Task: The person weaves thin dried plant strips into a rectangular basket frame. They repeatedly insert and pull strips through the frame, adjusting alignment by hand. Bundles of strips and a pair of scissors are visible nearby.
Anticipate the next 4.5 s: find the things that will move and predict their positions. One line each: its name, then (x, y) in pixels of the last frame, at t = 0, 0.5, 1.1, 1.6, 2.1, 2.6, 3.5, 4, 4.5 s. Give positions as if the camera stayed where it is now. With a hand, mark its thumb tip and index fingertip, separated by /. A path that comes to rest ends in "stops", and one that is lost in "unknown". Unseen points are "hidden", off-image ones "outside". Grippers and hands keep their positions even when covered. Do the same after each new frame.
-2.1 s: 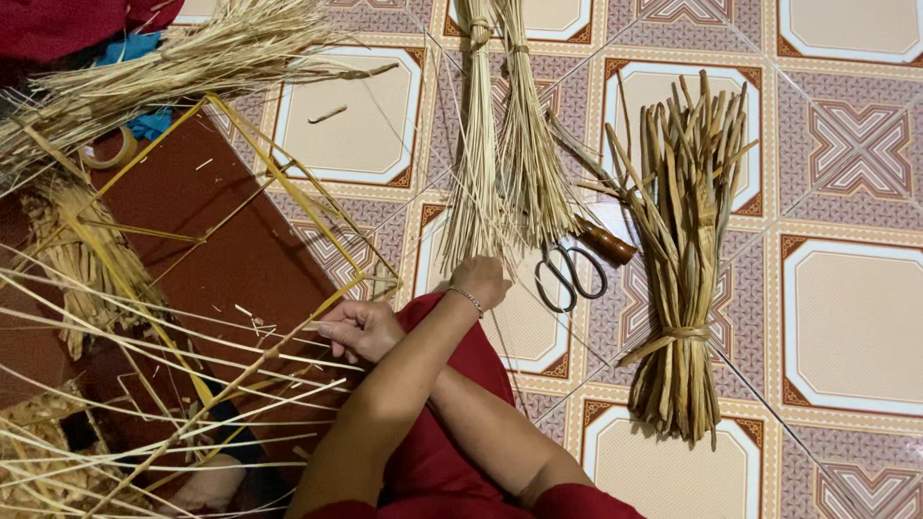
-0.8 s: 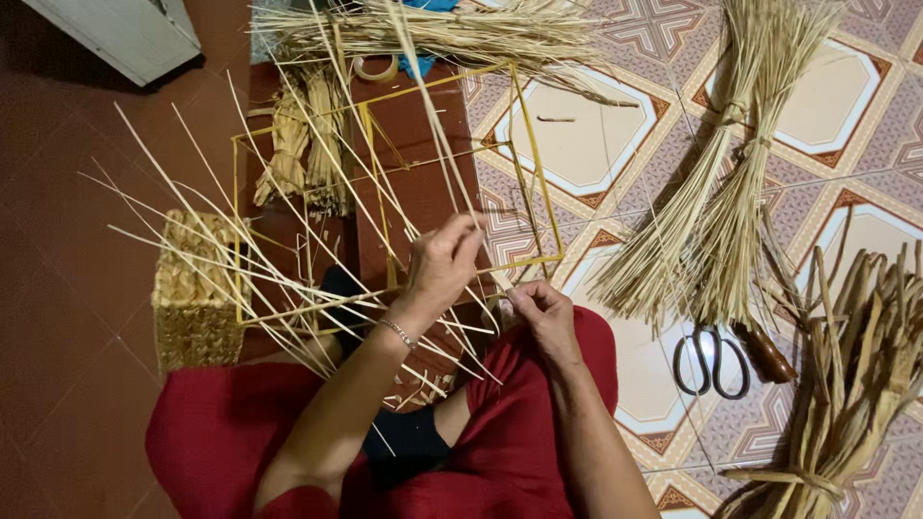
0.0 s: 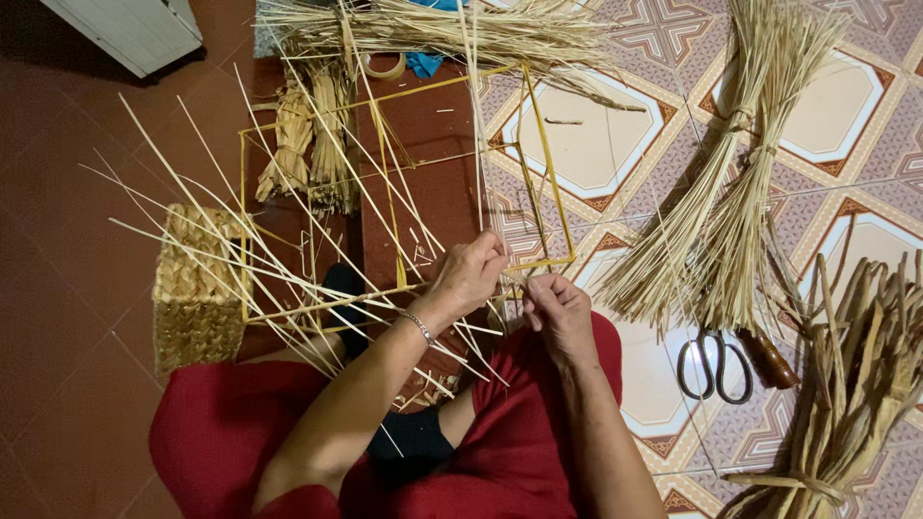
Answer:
yellow wire basket frame with strips: (397, 199) (397, 201) (396, 203) (390, 203) (395, 205) (399, 205) (411, 202) (426, 213) (426, 207)
bundle of thick brown strips: (848, 401) (848, 401) (848, 401) (848, 401) (848, 401) (848, 401) (848, 401) (848, 401) (888, 423)
thin pale strip: (475, 118) (427, 114) (477, 116) (445, 132) (441, 130) (471, 121) (421, 167) (437, 200) (437, 194)
left hand: (506, 254)/(500, 255) (511, 268)/(505, 259) (505, 264)/(509, 267) (500, 277)/(503, 271) (512, 268)/(510, 265) (512, 263)/(523, 258) (493, 277)/(497, 271) (496, 271)/(493, 264) (495, 269)/(492, 263)
right hand: (535, 282)/(529, 291) (531, 256)/(526, 264) (507, 290)/(509, 284) (510, 292)/(513, 289) (502, 296)/(504, 303) (518, 299)/(510, 303) (523, 285)/(511, 293) (752, 442)/(776, 444) (851, 511)/(898, 512)

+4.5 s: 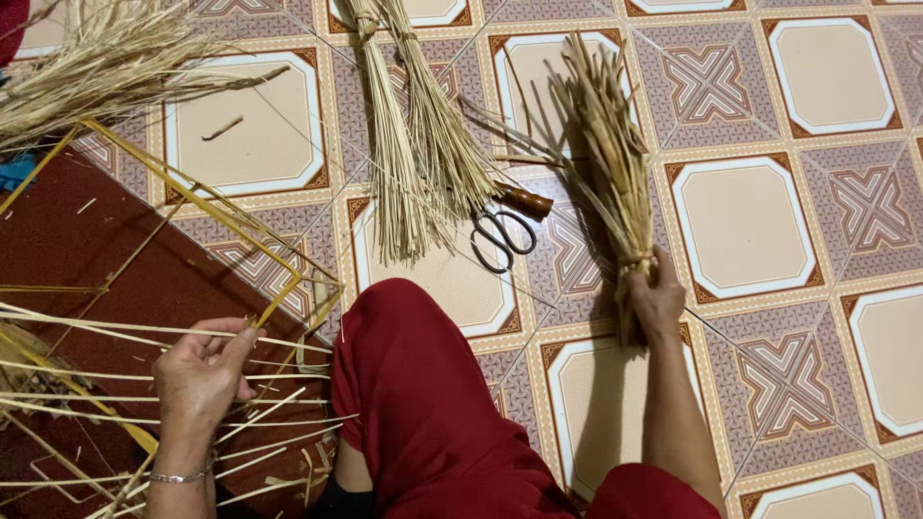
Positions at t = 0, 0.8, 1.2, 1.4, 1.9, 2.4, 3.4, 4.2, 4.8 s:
yellow wire basket frame with strips: (101, 346) (105, 340) (101, 338) (101, 337) (95, 344) (94, 342) (81, 337) (62, 345) (66, 369)
bundle of thick brown strips: (617, 195) (663, 217) (667, 212) (667, 212) (631, 201) (601, 236) (608, 204) stops
thin pale strip: (101, 323) (104, 324) (101, 330) (97, 331) (88, 323) (88, 319) (85, 379) outside (35, 250)
flat brown strip: hidden hidden hidden hidden hidden hidden (546, 69) (436, 134) (340, 315)
left hand: (250, 333)/(246, 328) (248, 337)/(244, 332) (251, 341)/(244, 337) (253, 338)/(248, 334) (253, 336)/(249, 333) (261, 331)/(255, 327) (254, 366)/(251, 363) (269, 327)/(268, 325) (269, 315)/(265, 311)
right hand: (635, 271)/(656, 247) (627, 242)/(627, 227) (603, 181)/(614, 145) (591, 173)/(600, 166) (553, 215)/(547, 217) (642, 213)/(639, 211) (551, 122)/(559, 109) (466, 169)/(464, 168) (394, 344)/(378, 331)

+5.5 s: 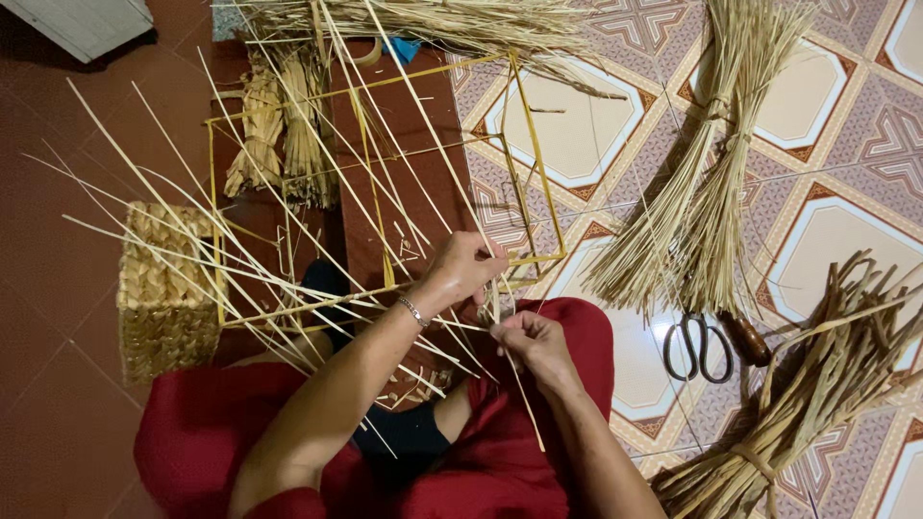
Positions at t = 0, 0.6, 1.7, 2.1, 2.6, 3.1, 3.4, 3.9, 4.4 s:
thin pale strip: (425, 123) (436, 114) (426, 107) (421, 98) (463, 107) (441, 108) (445, 106) (423, 110) (432, 110)
flat brown strip: (513, 368) (510, 361) (556, 278) (519, 237) (524, 283) (529, 280) (516, 263) (524, 279) (520, 284)
left hand: (508, 264)/(503, 262) (503, 262)/(500, 261) (498, 274)/(507, 261) (510, 263)/(509, 248) (506, 270)/(509, 268) (502, 269)/(505, 263) (506, 275)/(505, 259) (504, 273)/(510, 274) (484, 270)/(484, 234)
right hand: (496, 328)/(502, 333) (486, 300)/(490, 309) (538, 277)/(537, 263) (518, 215)/(524, 214) (528, 284)/(535, 272) (543, 282)/(549, 279) (525, 236)/(536, 231) (535, 267)/(539, 261) (533, 286)/(541, 285)

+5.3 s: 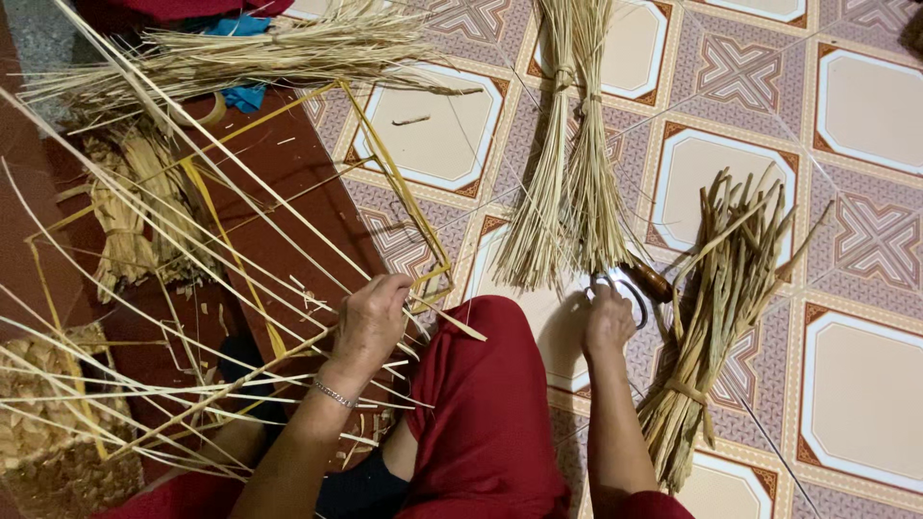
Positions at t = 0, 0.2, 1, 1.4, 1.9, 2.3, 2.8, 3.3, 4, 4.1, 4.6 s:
yellow wire basket frame with strips: (245, 271) (250, 266) (246, 265) (246, 264) (243, 265) (253, 264) stops
thin pale strip: (245, 170) (251, 169) (247, 164) (239, 159) (226, 158) (244, 156) (255, 169) (255, 162) hidden hidden hidden
thin pale strip: hidden hidden (566, 294) (563, 295) (517, 310) (430, 308) (323, 200) (278, 199) (286, 180) (285, 179) (310, 168)
left hand: (409, 286)/(410, 278) (409, 287)/(411, 279) (406, 284)/(408, 279) (407, 283)/(409, 278) (407, 284)/(411, 278) (415, 285)/(411, 290) (388, 278)/(391, 285) (362, 260)/(362, 253) (407, 276)/(405, 281) (408, 278)/(407, 282) (414, 287)/(412, 280)
right hand: (587, 297)/(591, 288) (579, 297)/(582, 290) (561, 272)/(560, 273) (559, 277)/(560, 277) (514, 294)/(513, 303) (429, 314)/(431, 316) (447, 302)/(446, 300) (447, 302)/(448, 300) (459, 294)/(458, 303) (454, 292)/(450, 300) (460, 247)/(437, 255)

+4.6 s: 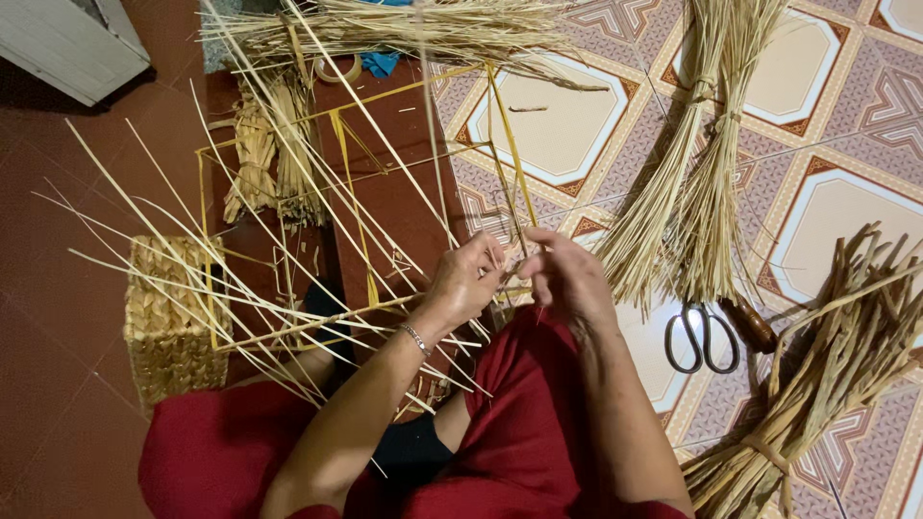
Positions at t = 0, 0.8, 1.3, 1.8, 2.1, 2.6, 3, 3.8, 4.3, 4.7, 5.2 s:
flat brown strip: hidden hidden hidden hidden hidden (536, 315) (527, 255) (516, 294) (519, 266) (529, 266) (522, 267)
left hand: (498, 270)/(498, 262) (509, 265)/(509, 271) (506, 268)/(503, 260) (504, 266)/(502, 264) (499, 277)/(511, 253) (499, 279)/(503, 267) (506, 277)/(501, 264) (506, 281)/(510, 275) (508, 284)/(508, 259) (506, 277)/(514, 279) (504, 279)/(506, 253)
right hand: (555, 241)/(529, 244) (512, 299)/(516, 288) (495, 296)/(492, 288) (502, 292)/(497, 294) (524, 298)/(525, 297) (543, 304)/(533, 284) (535, 241)/(538, 233) (515, 306)/(522, 293) (516, 242)/(530, 238) (538, 255)/(547, 255) (531, 260)/(544, 261)

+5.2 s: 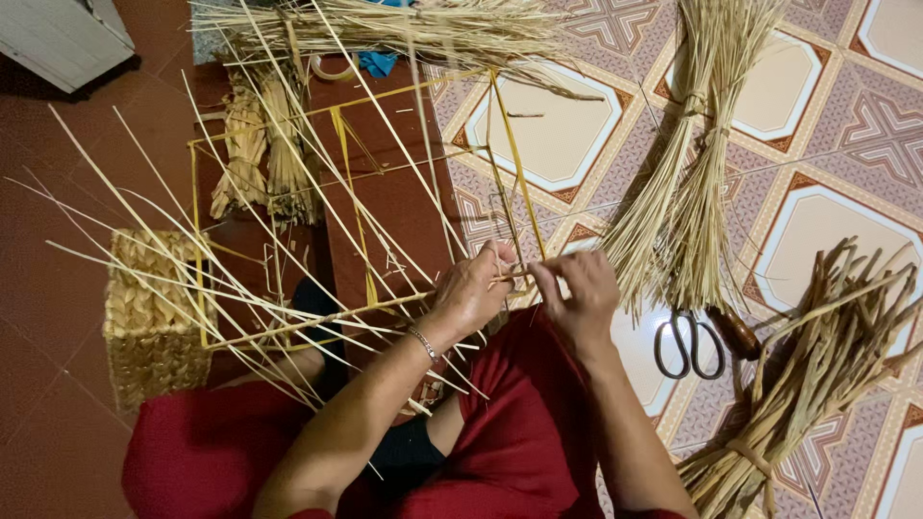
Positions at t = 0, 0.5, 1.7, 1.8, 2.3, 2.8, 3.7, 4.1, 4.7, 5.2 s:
thin pale strip: hidden hidden hidden hidden hidden (639, 299) (589, 342) (507, 346) (502, 302) (519, 323)
left hand: (502, 284)/(505, 258) (511, 280)/(515, 279) (504, 273)/(510, 262) (505, 272)/(512, 263) (507, 272)/(514, 269) (514, 274)/(523, 268) (510, 269)/(522, 272) (539, 306)/(522, 294) (502, 304)/(497, 309) (523, 304)/(512, 305)
right hand: (532, 266)/(545, 267) (542, 252)/(549, 257) (557, 313)/(552, 315) (596, 307)/(588, 312) (612, 292)/(613, 300) (626, 330)/(625, 334) (551, 408)/(552, 396) (431, 433)/(441, 422) (434, 452)/(434, 414) (565, 308)/(557, 311)

